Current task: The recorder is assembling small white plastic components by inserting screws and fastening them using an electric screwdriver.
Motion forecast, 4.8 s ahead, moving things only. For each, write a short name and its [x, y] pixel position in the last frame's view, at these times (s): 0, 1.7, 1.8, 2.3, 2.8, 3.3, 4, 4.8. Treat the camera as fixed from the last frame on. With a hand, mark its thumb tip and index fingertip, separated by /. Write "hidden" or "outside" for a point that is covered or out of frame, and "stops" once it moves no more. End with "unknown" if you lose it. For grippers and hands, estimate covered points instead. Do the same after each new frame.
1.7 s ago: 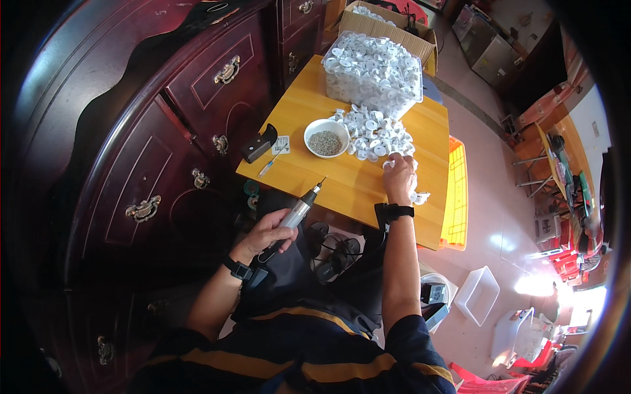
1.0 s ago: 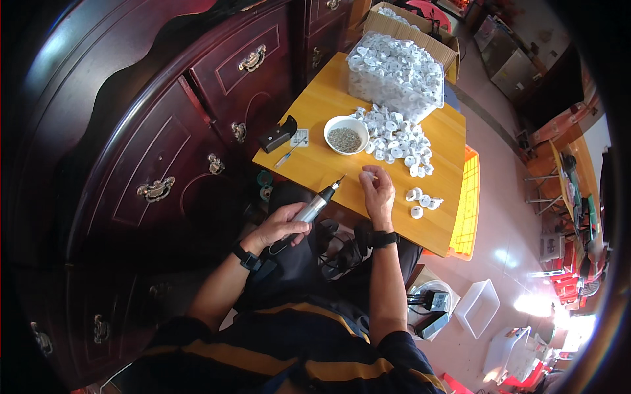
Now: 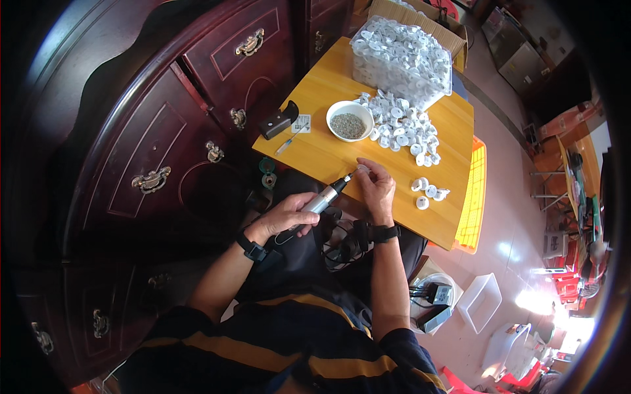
small white plastic component: [363, 170] [377, 175] [404, 194] [443, 202] hidden hidden hidden hidden
left hand: [319, 218]/[323, 210] [310, 216]/[319, 209] [307, 215]/[317, 208] [310, 214]/[315, 208] [311, 214]/[316, 208] [308, 215]/[318, 207] [304, 213]/[316, 202] [302, 214]/[313, 206]
right hand: [359, 171]/[361, 162] [374, 177]/[379, 169] [395, 191]/[400, 187] [432, 197]/[440, 196] [424, 181]/[434, 170] [427, 141]/[442, 136] [385, 139]/[408, 136] [355, 126]/[359, 125]

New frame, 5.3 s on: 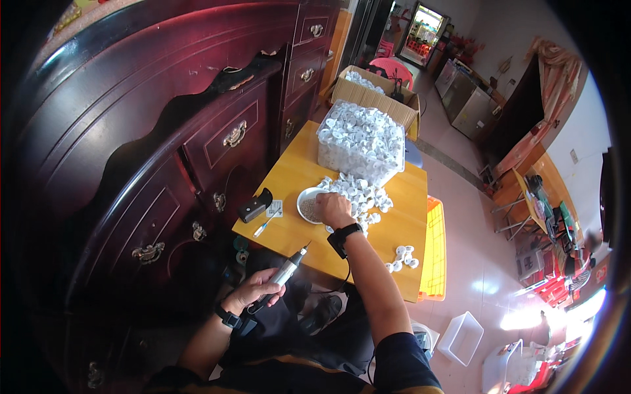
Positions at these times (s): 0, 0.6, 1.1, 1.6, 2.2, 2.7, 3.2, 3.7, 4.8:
right hand: [318, 202]/[319, 204] [313, 207]/[318, 203] [311, 208]/[316, 201] [316, 204]/[314, 198] [312, 207]/[312, 200] [311, 203]/[311, 204] [324, 230]/[323, 225] [315, 240]/[315, 238] [320, 246]/[319, 243]

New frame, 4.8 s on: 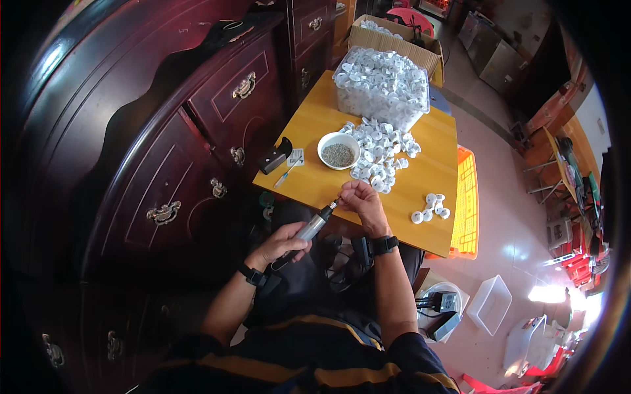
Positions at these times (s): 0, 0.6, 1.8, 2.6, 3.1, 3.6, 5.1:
small white plastic component: [381, 187] [381, 183] [353, 195] stops
right hand: [344, 191]/[343, 189] [376, 185]/[385, 179] [352, 197]/[352, 189] stops

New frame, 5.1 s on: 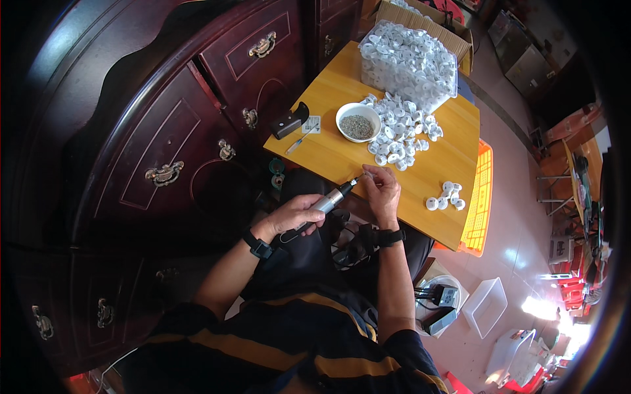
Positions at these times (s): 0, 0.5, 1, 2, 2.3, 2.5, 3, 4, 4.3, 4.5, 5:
left hand: [325, 214]/[329, 212] [325, 213]/[328, 212] [316, 213]/[323, 209] [312, 213]/[322, 207] [315, 212]/[325, 207] stops
right hand: [365, 177]/[366, 166] [363, 178]/[365, 167] [408, 177]/[408, 174] [358, 123]/[361, 123] [359, 119]/[360, 119] [370, 120]/[367, 124] [356, 165]/[353, 165] [357, 162]/[356, 158] stops

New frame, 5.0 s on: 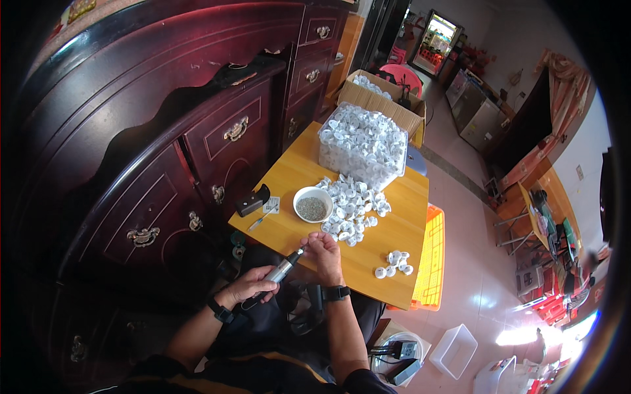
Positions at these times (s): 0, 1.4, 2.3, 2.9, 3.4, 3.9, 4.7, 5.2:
small white plastic component: [333, 237] [333, 239] [327, 244] [327, 243] [324, 241] [321, 244] stops
right hand: [312, 238]/[311, 235] [330, 239]/[334, 232] [326, 243]/[326, 236] [325, 242]/[326, 235] [323, 241]/[324, 235] [320, 245]/[322, 237] stops

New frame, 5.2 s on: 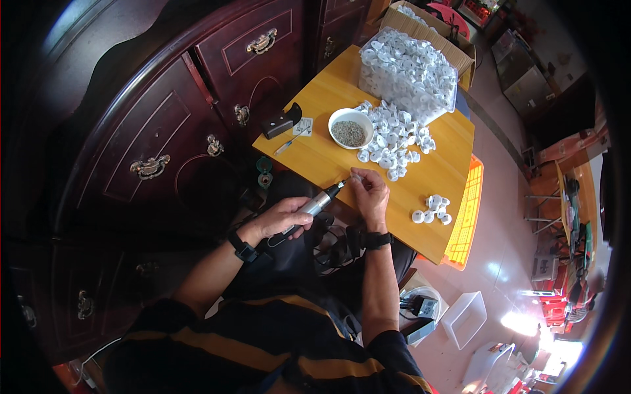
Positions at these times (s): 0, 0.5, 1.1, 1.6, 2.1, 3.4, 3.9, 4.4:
small white plastic component: [356, 177] [355, 177] [392, 189] [420, 199] [420, 199] [420, 199] [420, 199] hidden
left hand: [313, 217]/[315, 216] [312, 215]/[316, 214] [304, 215]/[312, 212] [300, 215]/[312, 208] [299, 212]/[312, 205] [301, 215]/[309, 212] stops
right hand: [353, 179]/[355, 170] [351, 179]/[354, 169] [408, 187]/[411, 184] [351, 129]/[350, 128] [350, 129]/[351, 130] [346, 170]/[345, 166] [349, 170]/[348, 163] [393, 166]/[399, 157]

